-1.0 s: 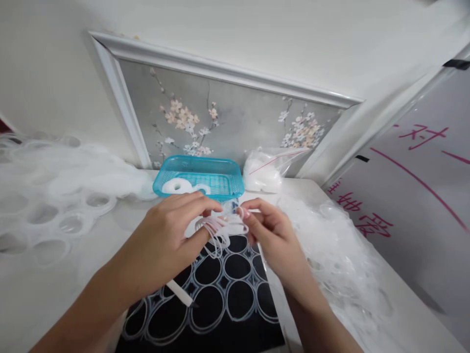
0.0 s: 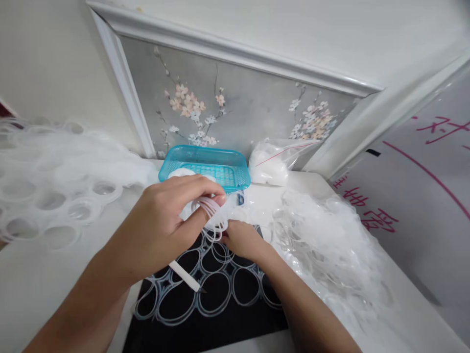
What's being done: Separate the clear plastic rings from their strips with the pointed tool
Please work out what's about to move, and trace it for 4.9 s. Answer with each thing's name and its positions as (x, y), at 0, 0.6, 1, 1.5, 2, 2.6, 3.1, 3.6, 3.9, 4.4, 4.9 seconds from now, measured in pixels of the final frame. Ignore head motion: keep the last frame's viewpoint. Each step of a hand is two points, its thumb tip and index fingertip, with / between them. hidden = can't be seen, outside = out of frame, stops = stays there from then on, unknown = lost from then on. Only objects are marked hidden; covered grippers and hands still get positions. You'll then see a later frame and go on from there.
bunch of clear plastic rings: (213, 219) (209, 217) (206, 218) (218, 235) (219, 241) (230, 227) (231, 229) (234, 240) (237, 242) (236, 242) (233, 248)
left hand: (212, 197)/(222, 204) (204, 198)/(219, 204) (206, 200)/(220, 202) (221, 217)/(239, 209) (223, 228)/(234, 235) (223, 214)/(235, 222) (227, 216)/(232, 222) (231, 226)/(229, 229) (241, 232)/(229, 236) (234, 235)/(230, 240) (234, 251)/(249, 215)
right hand: (221, 237)/(222, 237) (223, 231)/(222, 232) (222, 216)/(222, 214) (248, 220)/(233, 194) (235, 251)/(227, 200) (213, 267)/(224, 192) (210, 262)/(221, 193) (208, 271)/(223, 190) (209, 266)/(221, 192) (212, 257)/(223, 189) (232, 241)/(238, 181)

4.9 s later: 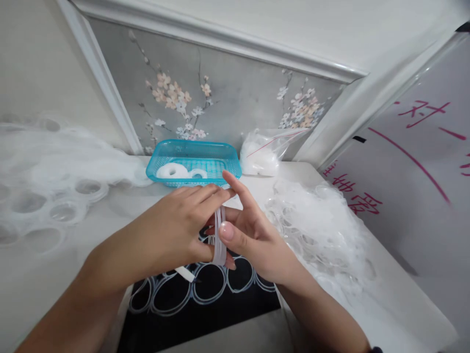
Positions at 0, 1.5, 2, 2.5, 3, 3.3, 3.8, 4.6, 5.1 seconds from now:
bunch of clear plastic rings: (220, 236) (218, 238) (217, 240) (215, 243) (227, 230) (229, 225) (226, 219) (228, 227) (227, 226)
left hand: (223, 241)/(236, 205) (223, 238)/(223, 225) (226, 247)/(227, 221) (226, 258)/(236, 200) (218, 209)/(224, 174) (220, 208)/(213, 205) (238, 233)/(210, 244) (237, 243)/(223, 255) unknown
right hand: (213, 227)/(223, 171) (217, 243)/(222, 170) (215, 249)/(217, 174) (315, 225)/(237, 169) (385, 231)/(252, 160) (381, 224)/(255, 157) (322, 253)/(240, 163) unknown

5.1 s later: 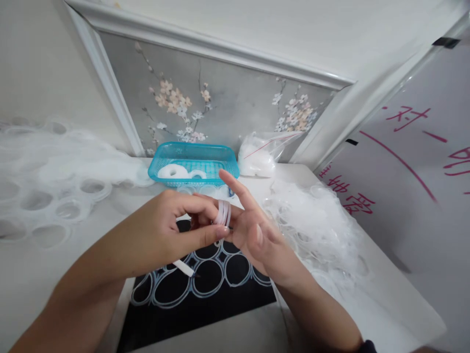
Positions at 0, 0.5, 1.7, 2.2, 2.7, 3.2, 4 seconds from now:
bunch of clear plastic rings: (223, 214) (224, 212) (224, 212) (223, 217) (231, 211) (244, 209) (232, 217)
right hand: (247, 233)/(218, 171) (228, 225)/(211, 176) (199, 265)/(205, 182) (194, 272)/(202, 183) (323, 171)/(237, 156) (338, 160)/(244, 152) (247, 250)/(215, 178)

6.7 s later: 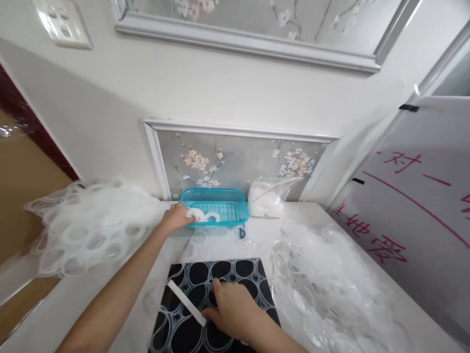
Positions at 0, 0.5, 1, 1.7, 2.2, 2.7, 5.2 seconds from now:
white pointed tool: (187, 303) (183, 303) (186, 300) (226, 279) (311, 311) hidden hidden
clear plastic strip with punched-out holes: (206, 287) (206, 287) (206, 287) (206, 287) (206, 287) (222, 293) hidden
left hand: (195, 220)/(189, 214) (192, 216)/(191, 214) (156, 316)/(169, 313) (159, 348)/(164, 338) unknown
right hand: (205, 319)/(212, 292) (196, 316)/(200, 301) (197, 320)/(196, 320) (219, 292)/(223, 292) (283, 300)/(286, 301) (304, 335)/(296, 342) (277, 221)/(272, 216)

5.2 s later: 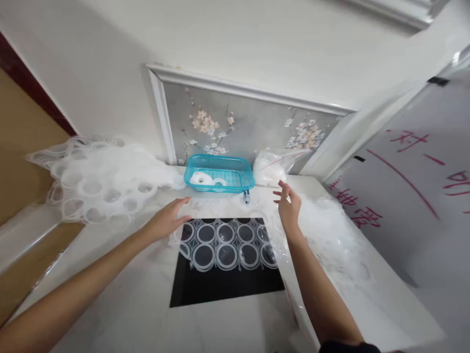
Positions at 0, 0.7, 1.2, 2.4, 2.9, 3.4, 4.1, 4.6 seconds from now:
white pointed tool: hidden (212, 225) (211, 232) (225, 222) (225, 223) (226, 222) (228, 225) (228, 228)
left hand: (191, 213)/(191, 199) (194, 255)/(192, 225) (196, 252)/(192, 222) (182, 217)/(184, 219) (195, 222)/(195, 223) (190, 223)/(195, 224) (179, 220)/(173, 225) (205, 267)/(209, 260)
right hand: (284, 183)/(276, 180) (194, 229)/(197, 234) (192, 239)/(190, 240) (208, 228)/(206, 237) (208, 233)/(207, 239) (209, 232)/(207, 237) (212, 232)/(211, 243) (211, 235)/(209, 242)

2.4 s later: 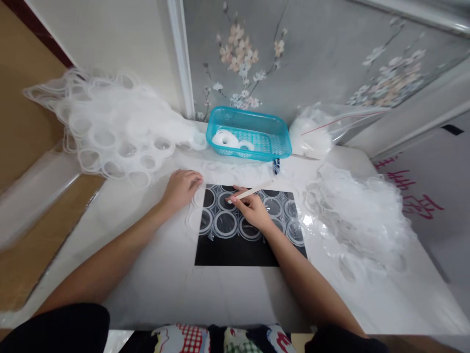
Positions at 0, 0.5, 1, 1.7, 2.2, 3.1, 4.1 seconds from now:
white pointed tool: (251, 191) (250, 192) (251, 191) (254, 195) (254, 198) hidden (279, 214)
left hand: (200, 179)/(202, 181) (214, 187)/(214, 187) (209, 187)/(214, 189) (199, 185)/(193, 189) (225, 233)/(229, 226) (234, 255)/(236, 225) (252, 254)/(252, 220)

